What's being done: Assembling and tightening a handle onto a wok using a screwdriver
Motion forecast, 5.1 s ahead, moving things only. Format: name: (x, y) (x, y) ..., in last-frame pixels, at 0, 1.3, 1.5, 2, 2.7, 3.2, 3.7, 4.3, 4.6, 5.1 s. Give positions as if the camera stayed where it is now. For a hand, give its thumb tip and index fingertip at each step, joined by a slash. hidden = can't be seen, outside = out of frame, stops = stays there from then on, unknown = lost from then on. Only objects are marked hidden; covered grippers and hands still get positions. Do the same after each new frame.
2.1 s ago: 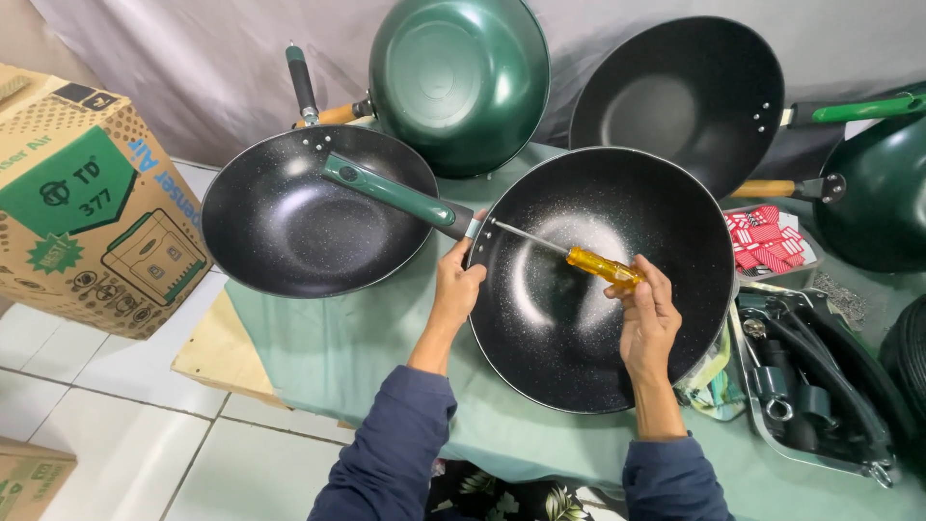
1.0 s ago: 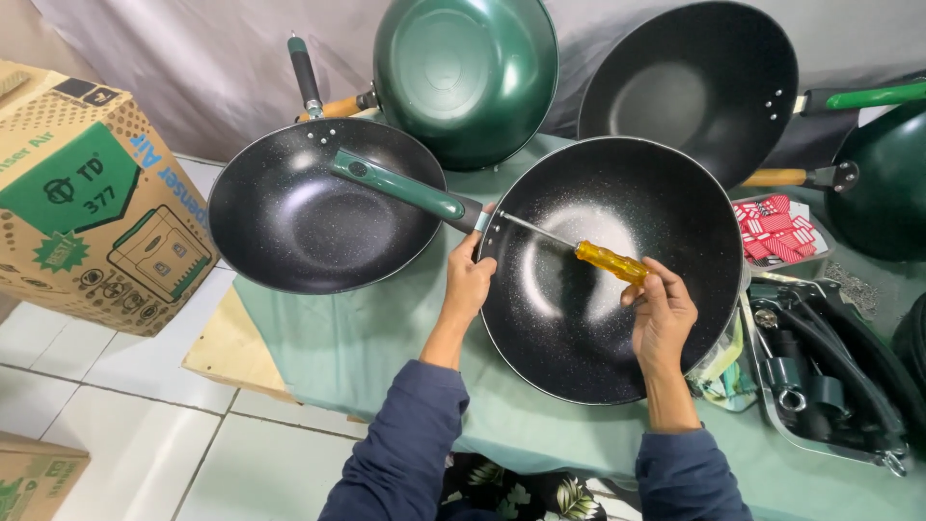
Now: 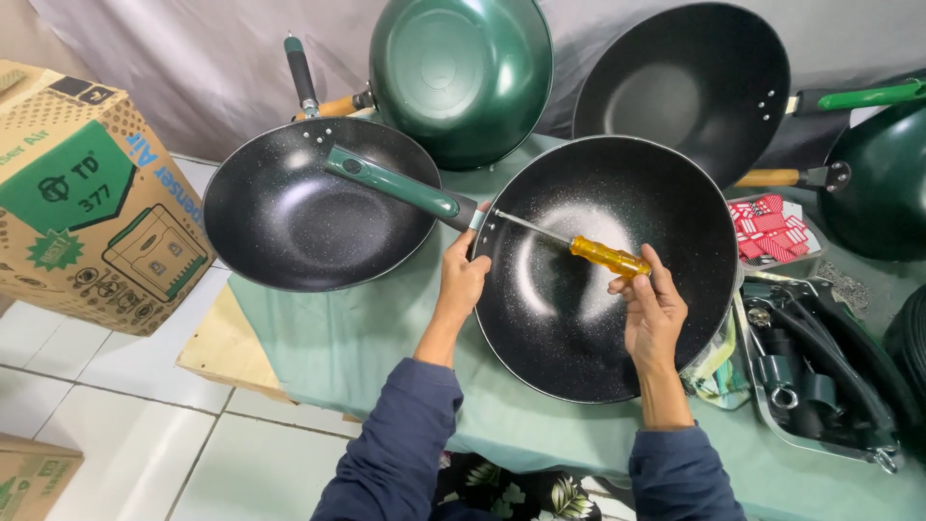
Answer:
right hand: (639, 275)/(651, 246) (645, 275)/(658, 243) (644, 273)/(645, 251) (638, 269)/(639, 247) (632, 272)/(630, 253) (631, 272)/(626, 256) (635, 272)/(633, 253) (638, 282)/(655, 254) stops

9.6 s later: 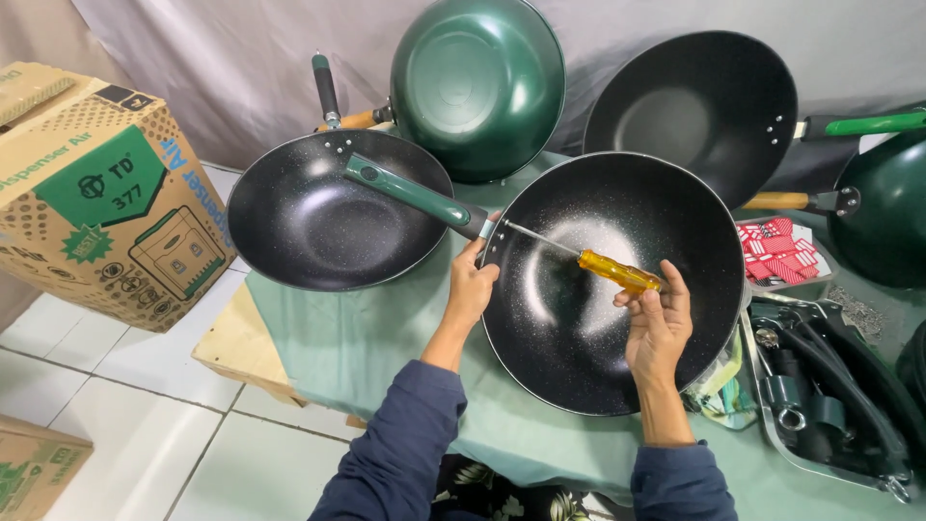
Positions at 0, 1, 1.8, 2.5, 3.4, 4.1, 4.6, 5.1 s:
right hand: (651, 291)/(669, 261) (656, 283)/(656, 259) (655, 288)/(666, 258) (656, 288)/(668, 261) (652, 285)/(644, 266) stops

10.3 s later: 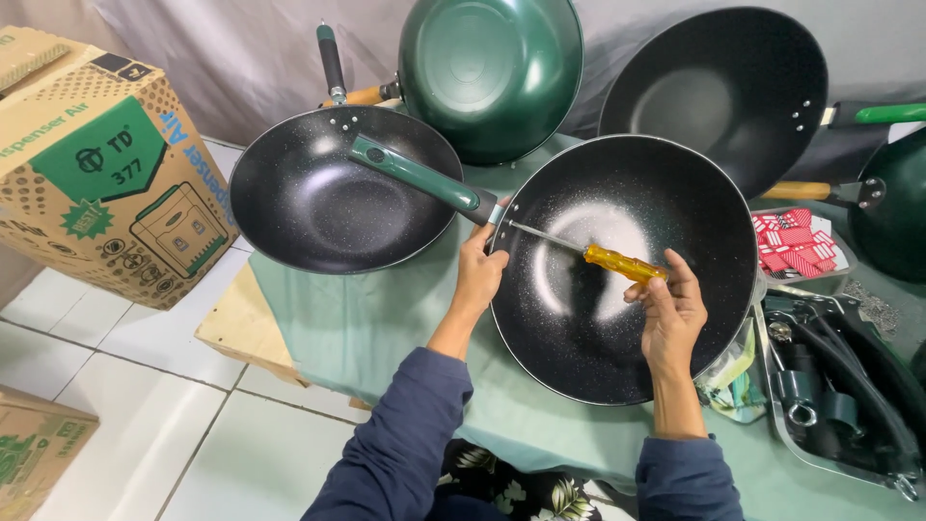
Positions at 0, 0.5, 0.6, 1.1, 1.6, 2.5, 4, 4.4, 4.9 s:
black speckled wok with dark green handle: (624, 269) (624, 272) (626, 271) (639, 258) stops
right hand: (658, 279)/(672, 250) (659, 276)/(660, 250) (657, 278)/(667, 249) (665, 278)/(680, 246) (661, 273)/(669, 251) (663, 270)/(652, 257) (662, 280)/(677, 250) (671, 274)/(666, 255) (669, 276)/(684, 249)

